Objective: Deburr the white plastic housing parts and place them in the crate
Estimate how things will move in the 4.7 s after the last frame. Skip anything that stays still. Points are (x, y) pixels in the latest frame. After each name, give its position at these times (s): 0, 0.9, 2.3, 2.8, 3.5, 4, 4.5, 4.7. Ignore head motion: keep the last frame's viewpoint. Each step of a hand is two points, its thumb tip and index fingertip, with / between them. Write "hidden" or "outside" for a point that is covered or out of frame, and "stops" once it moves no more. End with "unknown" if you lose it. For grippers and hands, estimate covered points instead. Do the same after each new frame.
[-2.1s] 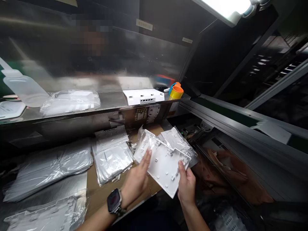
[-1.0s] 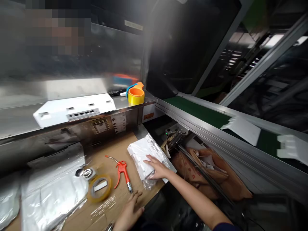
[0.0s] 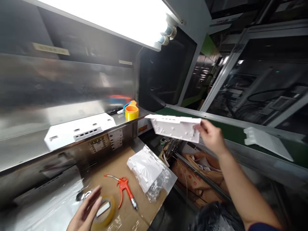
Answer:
white plastic housing: (175, 128) outside outside outside outside outside outside outside
small white deburring tool: (103, 209) hidden (98, 214) (89, 197) outside outside outside outside
right hand: (197, 129)/(194, 123) (109, 201)/(96, 198) (96, 212)/(97, 210) (88, 197)/(87, 198) outside outside outside outside

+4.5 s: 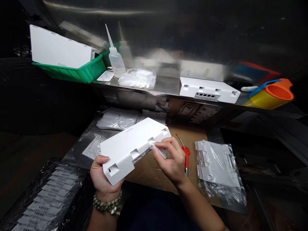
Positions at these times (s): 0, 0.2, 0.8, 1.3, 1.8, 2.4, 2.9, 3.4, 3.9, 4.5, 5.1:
white plastic housing: (135, 146) (134, 147) (133, 147) (133, 147) (133, 147) (132, 144) (139, 146) (140, 148) (143, 151) (150, 152) (149, 149)
small white deburring tool: (159, 150) (155, 153) (147, 160) (143, 163) (146, 160) (129, 181) (166, 148) (179, 138) (180, 140) (184, 140) (186, 147)
left hand: (110, 157)/(110, 139) (111, 157)/(108, 139) (112, 157)/(111, 139) (113, 157)/(112, 139) (114, 156)/(116, 138) (120, 155)/(126, 138) (115, 146)/(124, 137) (93, 150)/(116, 138) (122, 147)/(123, 143) (133, 161)/(132, 154) (122, 139)/(136, 134)
right hand: (157, 147)/(155, 145) (150, 149)/(148, 148) (141, 157)/(139, 156) (137, 159)/(137, 160) (140, 157)/(139, 159) (125, 173)/(125, 176) (164, 145)/(165, 146) (179, 137)/(177, 140) (180, 140)/(180, 139) (185, 138)/(181, 139) (185, 147)/(184, 144)

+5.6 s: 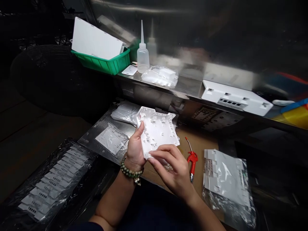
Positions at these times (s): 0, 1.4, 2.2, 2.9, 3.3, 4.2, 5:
white plastic housing: (157, 132) (144, 137) (147, 150) (163, 156) (164, 156) (132, 145) (87, 205)
small white deburring tool: (156, 158) (192, 154) (200, 135) (175, 147) (182, 142) (175, 154) (175, 154)
red air blow gun: (193, 160) (193, 160) (193, 160) (193, 160) (193, 160) hidden (123, 192)
left hand: (144, 121)/(154, 117) (119, 131)/(128, 120) (119, 137)/(126, 126) (163, 147)/(163, 134) (162, 148)/(161, 134) (102, 148)/(119, 143) (86, 202)/(91, 199)
right hand: (153, 160)/(151, 154) (193, 149)/(190, 147) (201, 130)/(197, 129) (174, 141)/(173, 139) (182, 137)/(180, 137) unknown

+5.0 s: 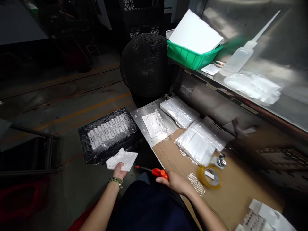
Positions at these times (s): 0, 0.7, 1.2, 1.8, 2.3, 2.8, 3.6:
white plastic housing: (122, 160) (118, 147) (163, 144) (222, 204) (239, 223) (206, 170) (216, 170)
red air blow gun: (159, 173) (174, 171) (201, 182) (237, 197) stops
left hand: (122, 158)/(125, 158) (125, 153)/(124, 146) (158, 143)/(160, 139) (200, 158)/(199, 157) (199, 147)/(198, 146) (198, 150)/(198, 148) (208, 146)/(226, 147)
right hand: (156, 179)/(163, 181) (177, 175)/(173, 180) unknown

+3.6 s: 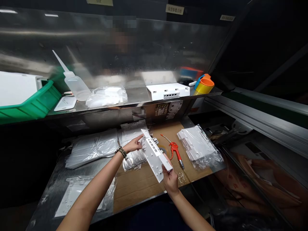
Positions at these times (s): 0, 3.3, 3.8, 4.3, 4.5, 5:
white plastic housing: (155, 155) (201, 137) stops
white plastic housing: hidden (294, 109) (181, 149) (163, 154) (166, 152) (170, 150)
right hand: (163, 167)/(162, 157) outside (214, 148)/(216, 141) (190, 149)/(189, 140) (189, 150)/(188, 141) (192, 150)/(191, 140)

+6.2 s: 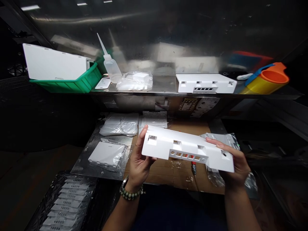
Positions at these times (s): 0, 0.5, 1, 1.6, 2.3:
white plastic housing: (187, 148) (185, 148) (176, 144) (170, 143) (171, 147)
left hand: (156, 157)/(145, 129) (150, 153)/(144, 130) (139, 137)/(149, 138) (137, 140)/(142, 131) (146, 138)/(149, 132)
right hand: (213, 159)/(219, 148) (213, 158)/(217, 148) (217, 154)/(226, 140) (214, 156)/(209, 145) (211, 148)/(209, 150)

